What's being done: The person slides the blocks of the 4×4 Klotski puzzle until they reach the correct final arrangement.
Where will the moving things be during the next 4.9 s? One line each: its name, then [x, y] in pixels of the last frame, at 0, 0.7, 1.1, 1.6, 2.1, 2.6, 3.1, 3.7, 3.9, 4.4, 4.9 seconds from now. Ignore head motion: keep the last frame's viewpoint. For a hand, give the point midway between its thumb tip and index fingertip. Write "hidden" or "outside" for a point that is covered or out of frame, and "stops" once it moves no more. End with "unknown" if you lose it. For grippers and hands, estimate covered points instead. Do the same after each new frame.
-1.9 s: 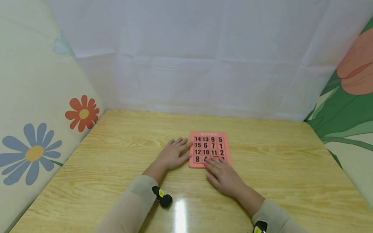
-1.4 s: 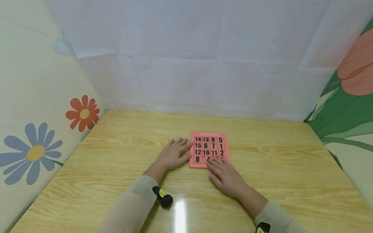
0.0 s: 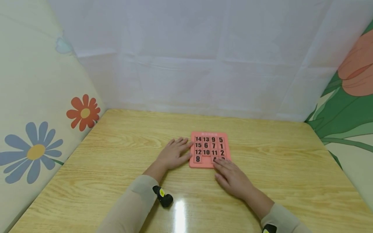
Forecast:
pink number 8 tile: [198, 159] [198, 159] [199, 159] [204, 159] stops
right hand: [201, 168] [186, 168] [187, 168] [192, 168] [195, 168] [194, 167] [188, 158] [186, 158] [186, 159] [186, 162] [186, 165]

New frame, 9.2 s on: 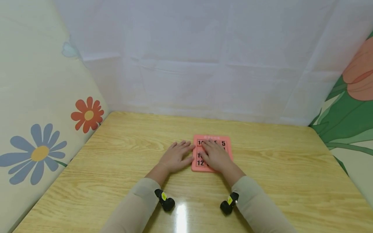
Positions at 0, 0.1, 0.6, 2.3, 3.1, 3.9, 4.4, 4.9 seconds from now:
pink number 13 tile: [208, 142] [208, 142] [208, 142] [208, 143] [205, 143] [201, 142] stops

